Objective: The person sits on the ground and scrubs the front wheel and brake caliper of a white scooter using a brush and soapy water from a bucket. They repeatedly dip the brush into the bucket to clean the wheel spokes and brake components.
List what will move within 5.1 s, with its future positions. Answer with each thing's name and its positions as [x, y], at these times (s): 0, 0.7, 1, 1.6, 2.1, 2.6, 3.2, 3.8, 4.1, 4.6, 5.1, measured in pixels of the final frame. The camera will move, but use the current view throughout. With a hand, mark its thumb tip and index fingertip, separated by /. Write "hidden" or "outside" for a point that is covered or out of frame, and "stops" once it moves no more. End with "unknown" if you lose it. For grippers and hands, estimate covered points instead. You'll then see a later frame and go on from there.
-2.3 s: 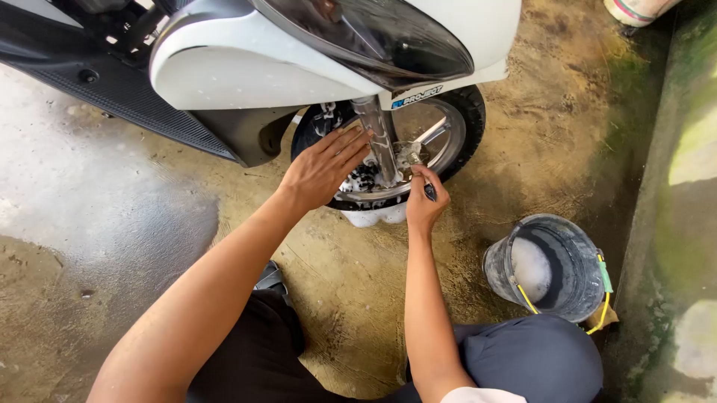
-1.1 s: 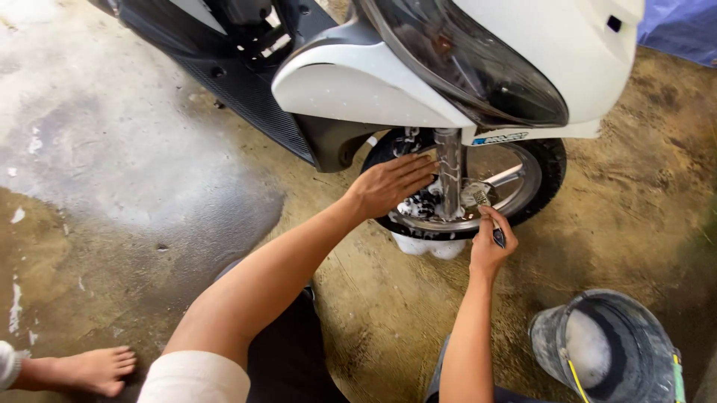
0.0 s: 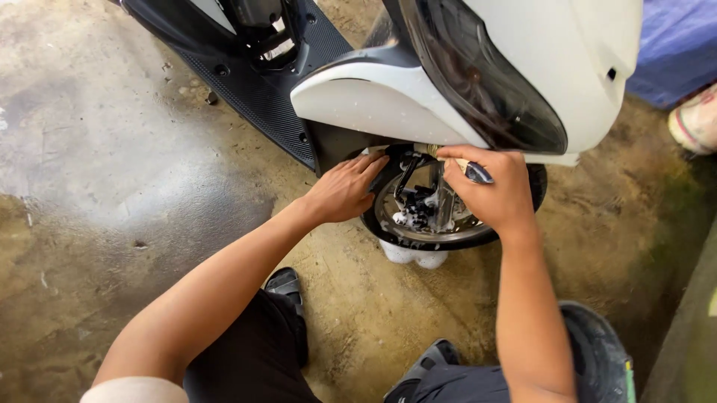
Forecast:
small paintbrush with dark-tipped handle: [457, 163] [470, 194] [441, 193] [457, 191] [460, 189] [461, 188] [452, 191] [458, 192] [464, 191] [458, 190] [451, 192]
left hand: [369, 197]/[384, 153] [383, 203]/[392, 157] [385, 204]/[391, 162] [382, 209]/[397, 163] stops
right hand: [447, 163]/[444, 151] [460, 192]/[454, 178] [438, 207]/[431, 198] [452, 193]/[446, 184] [455, 192]/[447, 182] [455, 191]/[448, 184] [446, 199]/[439, 187] [451, 196]/[444, 190] [458, 192]/[450, 183] [453, 193]/[444, 187] [446, 198]/[440, 194]

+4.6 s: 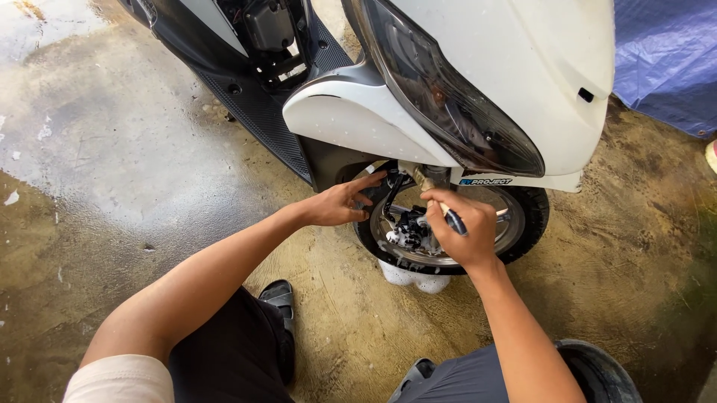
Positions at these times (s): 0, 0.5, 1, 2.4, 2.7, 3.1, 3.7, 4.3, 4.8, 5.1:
right hand: [431, 202]/[424, 196] [426, 207]/[421, 202] [422, 211]/[418, 205] [422, 205]/[416, 198] [432, 200]/[426, 192] [426, 203]/[421, 195] [439, 206]/[433, 198] [443, 211]/[437, 200] [436, 217]/[430, 206] [438, 213]/[432, 204]

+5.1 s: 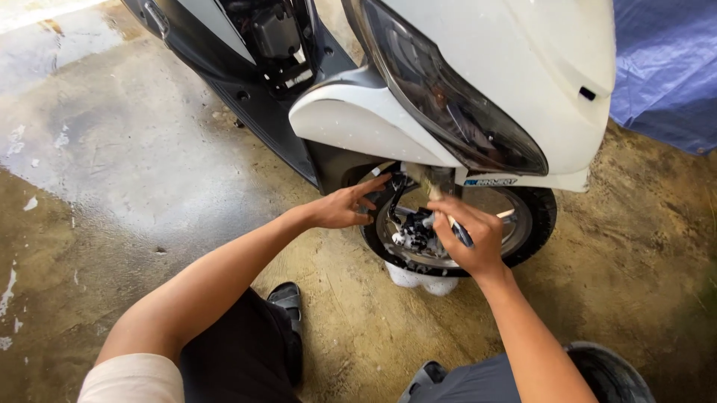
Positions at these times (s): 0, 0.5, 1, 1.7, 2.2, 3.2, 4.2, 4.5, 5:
right hand: [438, 214]/[433, 204] [435, 215]/[430, 205] [429, 219]/[420, 209] [432, 217]/[425, 209] [426, 218]/[419, 207] stops

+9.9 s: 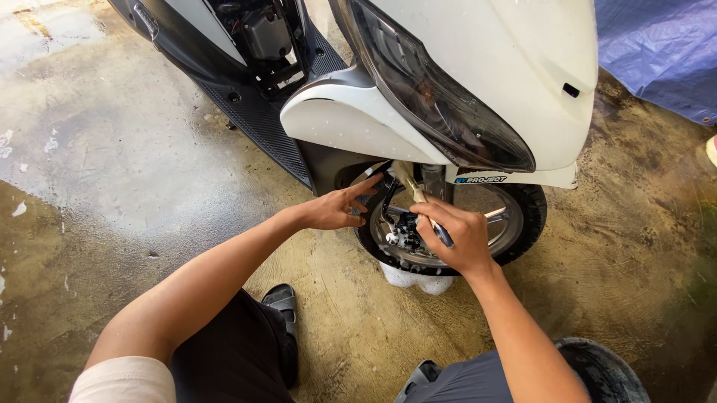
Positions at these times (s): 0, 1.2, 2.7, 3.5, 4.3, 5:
small paintbrush with dark-tipped handle: [423, 203] [398, 210] [617, 352] outside outside outside
left hand: [360, 223]/[379, 172] [360, 202]/[367, 166] [502, 295]/[550, 267] [512, 383]/[573, 381] [518, 362]/[571, 358] [494, 345]/[543, 344]
right hand: [421, 218]/[415, 211] [399, 227]/[393, 218] [606, 359]/[604, 344] outside outside outside

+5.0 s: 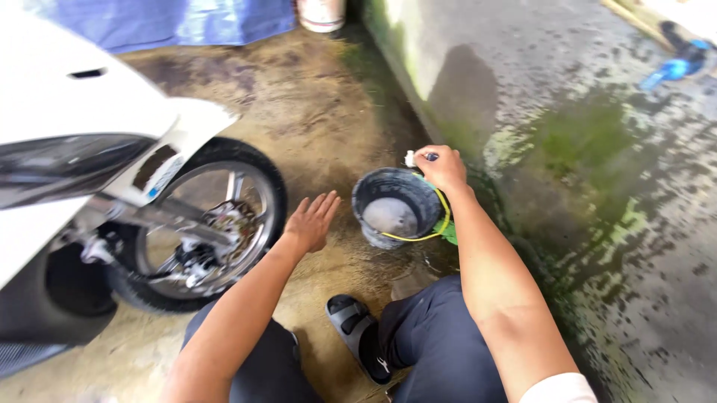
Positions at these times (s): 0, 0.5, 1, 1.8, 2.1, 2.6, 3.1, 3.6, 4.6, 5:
small paintbrush with dark-tipped handle: [421, 158] [350, 168] [256, 204] [219, 208] [246, 218] [247, 237] [249, 242] [243, 249] stops
left hand: [322, 231]/[336, 197] [271, 233]/[268, 187] [194, 247]/[199, 209] [174, 259]/[179, 223] [164, 261]/[173, 228] [194, 247]/[201, 223] [193, 255]/[210, 228] [182, 250]/[197, 226] [180, 265]/[194, 244] [177, 265]/[193, 252]
right hand: [415, 158]/[414, 158] [347, 170]/[347, 170] [253, 209]/[254, 207] [217, 214]/[218, 212] [243, 218]/[243, 216] [240, 238]/[240, 230] [244, 243]/[239, 238] [234, 255]/[232, 245] [243, 250]/[241, 239] [235, 250]/[229, 247]

